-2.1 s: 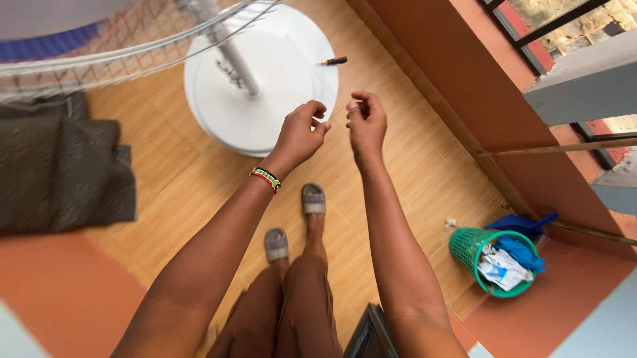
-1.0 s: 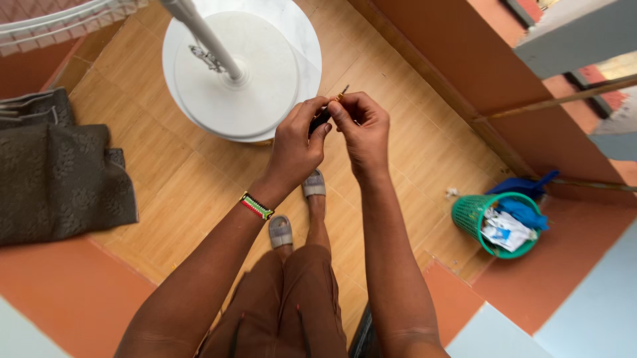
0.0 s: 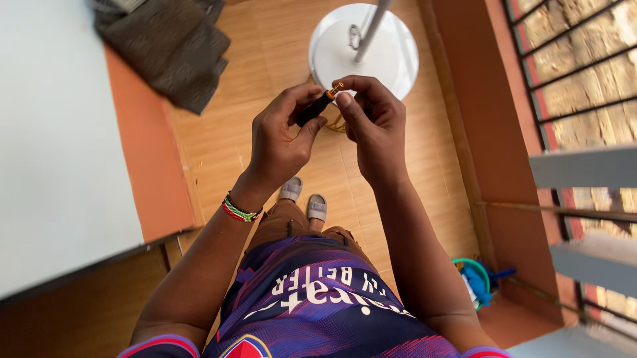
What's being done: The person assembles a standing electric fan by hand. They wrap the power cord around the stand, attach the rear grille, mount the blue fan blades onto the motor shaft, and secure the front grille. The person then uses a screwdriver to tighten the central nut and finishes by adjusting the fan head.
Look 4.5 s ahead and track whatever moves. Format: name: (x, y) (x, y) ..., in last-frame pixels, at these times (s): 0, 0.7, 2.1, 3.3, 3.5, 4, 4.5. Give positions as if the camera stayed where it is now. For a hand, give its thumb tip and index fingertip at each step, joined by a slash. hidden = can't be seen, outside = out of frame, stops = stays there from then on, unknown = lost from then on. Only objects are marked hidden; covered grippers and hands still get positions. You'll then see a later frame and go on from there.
black and orange screwdriver: (317, 106) outside (109, 140) (207, 106) (222, 111) (212, 102) (227, 100)
blue screwdriver bit holder: hidden outside (82, 165) (188, 129) (196, 137) (199, 126) (207, 120)
left hand: (323, 118)/(318, 87) outside (148, 148)/(95, 147) (236, 132)/(189, 107) (223, 159)/(203, 100) (231, 143)/(216, 100) (243, 137)/(222, 98)
right hand: (342, 98)/(337, 92) outside (106, 128)/(106, 119) (215, 142)/(214, 113) (232, 158)/(227, 132) (278, 106)/(281, 112) (281, 115)/(280, 112)

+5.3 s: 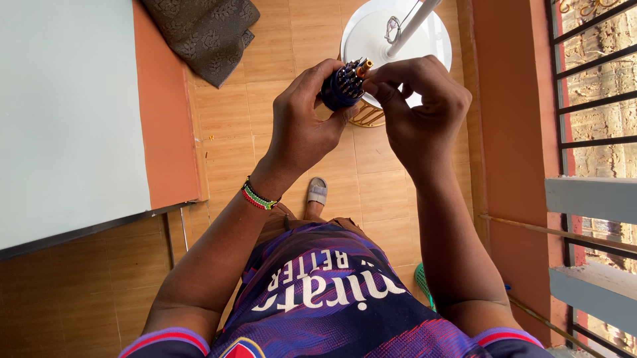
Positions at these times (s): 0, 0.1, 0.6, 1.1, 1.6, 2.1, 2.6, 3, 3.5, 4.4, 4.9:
black and orange screwdriver: (361, 70) (362, 69) (345, 65) (154, 121) outside outside hidden hidden hidden hidden hidden
blue screwdriver bit holder: (342, 87) (342, 88) (328, 87) (152, 144) outside outside (241, 170) (358, 152) (360, 143) (352, 169) (167, 191)
clear plastic cap: hidden hidden hidden hidden outside outside (147, 249) (390, 186) (402, 183) (358, 157) (143, 180)
left hand: (360, 104)/(343, 65) (359, 104)/(341, 65) (349, 101)/(333, 66) (184, 148)/(139, 119) (8, 251)/outside (36, 209)/outside (272, 174)/(247, 132) (376, 167)/(361, 109) (377, 153)/(359, 104) (353, 172)/(343, 115) (205, 174)/(156, 155)
right hand: (371, 77)/(374, 77) (367, 81)/(370, 82) (350, 85)/(353, 81) (180, 77)/(177, 70) outside outside (259, 188)/(246, 148) (388, 166)/(398, 119) (387, 160)/(396, 124) (350, 165)/(348, 108) (179, 185)/(172, 129)

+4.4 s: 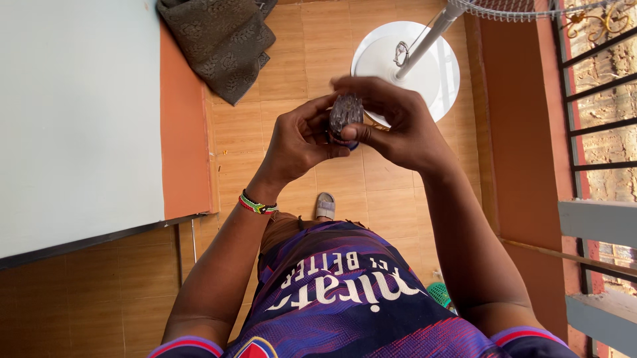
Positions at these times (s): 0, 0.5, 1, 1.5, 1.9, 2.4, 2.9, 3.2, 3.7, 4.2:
blue screwdriver bit holder: (343, 137) (182, 145) outside outside outside hidden hidden hidden hidden hidden
clear plastic cap: (346, 114) (166, 122) outside outside outside hidden hidden hidden hidden hidden
white standing fan with blue blades: (446, 17) (446, 17) (446, 17) (446, 17) (446, 17) (446, 17) (538, 48) (558, 85) (555, 99) (563, 106)
left hand: (346, 147)/(339, 96) (214, 139)/(174, 119) outside outside (182, 159)/(162, 148) (481, 76)/outside (575, 67)/(585, 32) (598, 149)/(617, 80) (580, 179)/(612, 124) outside
right hand: (341, 130)/(341, 81) (192, 141)/(190, 92) outside (6, 303)/outside (199, 144)/(212, 103) (510, 115)/(459, 76) (559, 98)/(530, 56) (562, 107)/(560, 81) (491, 116)/(513, 110) (511, 77)/(569, 66)

